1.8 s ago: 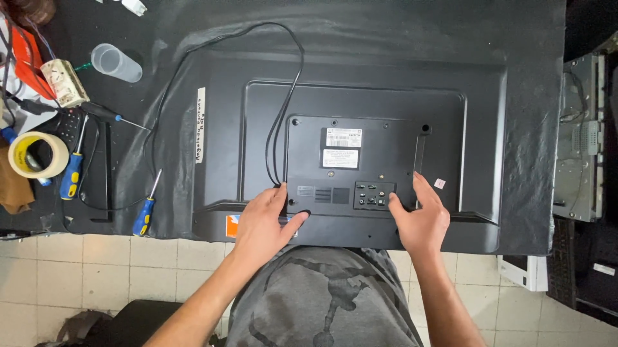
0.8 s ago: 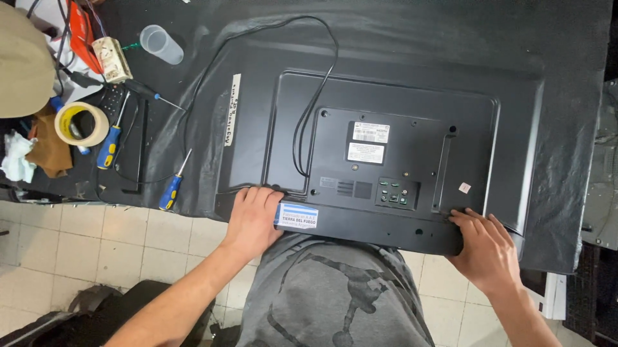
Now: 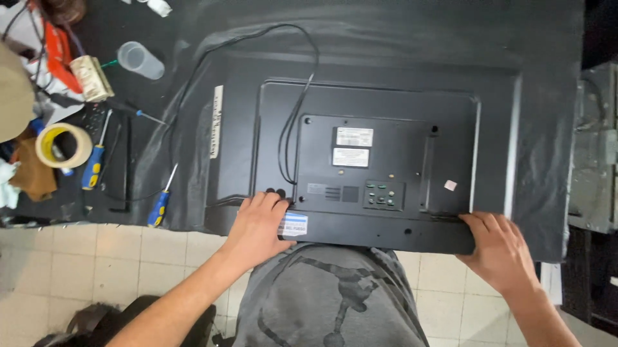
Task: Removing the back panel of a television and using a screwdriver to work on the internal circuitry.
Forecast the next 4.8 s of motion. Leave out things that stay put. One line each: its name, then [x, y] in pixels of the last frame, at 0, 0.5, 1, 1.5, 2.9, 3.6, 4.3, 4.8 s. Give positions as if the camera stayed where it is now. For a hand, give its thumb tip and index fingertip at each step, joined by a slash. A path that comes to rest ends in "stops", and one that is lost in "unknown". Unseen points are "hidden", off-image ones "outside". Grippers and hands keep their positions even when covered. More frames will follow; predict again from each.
black plastic TV back cover: [362, 186] [361, 187] [362, 185] [363, 188] [373, 185] [358, 158] [357, 194] [366, 208]
left hand: [294, 245]/[287, 205] [292, 241]/[291, 208] [321, 189]/[297, 173] [320, 188]/[295, 174] [452, 254]/[468, 222] [254, 306]/[250, 305] outside outside
right hand: [458, 255]/[464, 215] [460, 255]/[465, 218] [414, 196]/[425, 180] [417, 200]/[426, 183] [526, 229]/[521, 231] [523, 227]/[521, 224] [511, 263]/[523, 235] [498, 245]/[516, 225]

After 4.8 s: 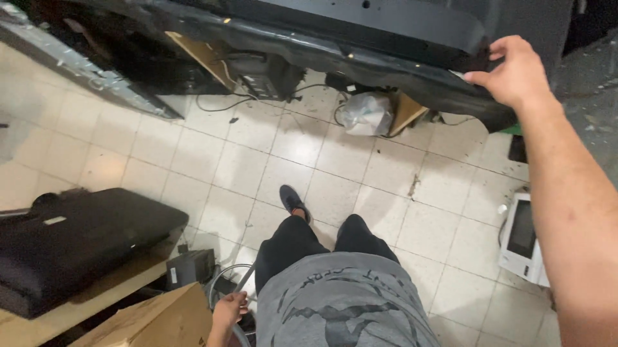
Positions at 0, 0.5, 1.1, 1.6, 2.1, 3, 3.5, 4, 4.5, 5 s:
black plastic TV back cover: [333, 13] [361, 15] outside outside outside outside outside outside outside outside
left hand: [244, 291]/[247, 298] [252, 287]/[254, 293] [164, 119]/[169, 122] outside outside outside outside outside outside outside
right hand: [468, 77]/[493, 51] [468, 77]/[493, 57] outside outside outside outside outside outside outside outside

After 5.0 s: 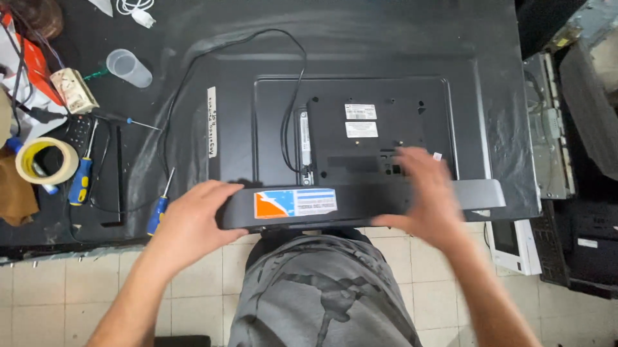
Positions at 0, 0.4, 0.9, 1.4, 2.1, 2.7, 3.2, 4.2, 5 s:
black plastic TV back cover: [377, 158] [370, 162] [372, 147] [368, 143] [365, 147] [372, 144] stops
left hand: [240, 235]/[242, 186] [244, 230]/[240, 190] [249, 224]/[245, 186] [248, 219]/[244, 181] [253, 222]/[257, 186] [249, 211]/[254, 171] [250, 206]/[256, 169] [250, 213]/[252, 173] [252, 216]/[251, 173]
right hand: [373, 220]/[395, 157] [472, 215]/[481, 183] [508, 196]/[507, 161] [493, 190]/[498, 155] [490, 198]/[498, 161] [492, 199]/[499, 163] [494, 202]/[503, 166] [495, 199]/[504, 160] [494, 195]/[502, 157]

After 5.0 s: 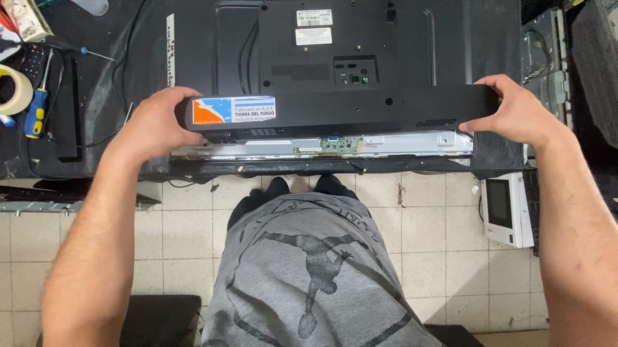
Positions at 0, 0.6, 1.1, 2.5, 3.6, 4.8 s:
black plastic TV back cover: [330, 66] [332, 65] [329, 81] [334, 146] [310, 150] [322, 110]
left hand: [200, 144]/[200, 99] [200, 143]/[201, 99] [195, 159]/[197, 118] [247, 206]/[232, 180] [272, 206]/[259, 180] [256, 186]/[251, 152]
right hand: [463, 129]/[477, 89] [462, 131]/[476, 92] [460, 150]/[477, 110] [466, 151]/[475, 120] [388, 183]/[383, 190] [397, 175]/[402, 181]

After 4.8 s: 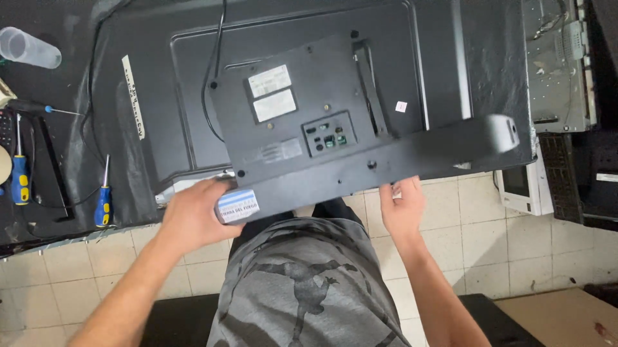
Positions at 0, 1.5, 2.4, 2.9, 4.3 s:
black plastic TV back cover: [300, 133] [291, 125] [286, 148] [289, 158] [313, 164]
left hand: [242, 227]/[232, 191] [244, 230]/[228, 196] [273, 249]/[250, 214] [275, 247]/[250, 218] [260, 252]/[246, 217]
right hand: [390, 189]/[395, 197] [379, 174]/[379, 165] [381, 165]/[379, 157] [384, 164]/[380, 157] [369, 166]/[364, 163]

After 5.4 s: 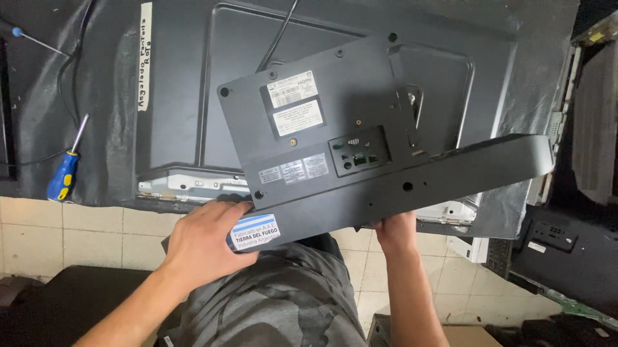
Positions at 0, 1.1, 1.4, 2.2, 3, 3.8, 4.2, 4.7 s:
black plastic TV back cover: [325, 150] [306, 135] [315, 169] [298, 183] [293, 176] [248, 135] [249, 137] [251, 142]
left hand: [251, 250]/[247, 207] [242, 246]/[232, 204] [237, 269]/[232, 226] [227, 282]/[221, 240] [232, 278]/[223, 238] [212, 279]/[192, 236] [221, 282]/[199, 240] [222, 287]/[196, 238]
right hand: [378, 195]/[369, 189] [363, 205]/[365, 203] [355, 198]/[364, 196] [353, 200]/[360, 197] [351, 203]/[364, 196] [355, 214]/[358, 209] [323, 190]/[324, 200] [308, 181]/[316, 179]

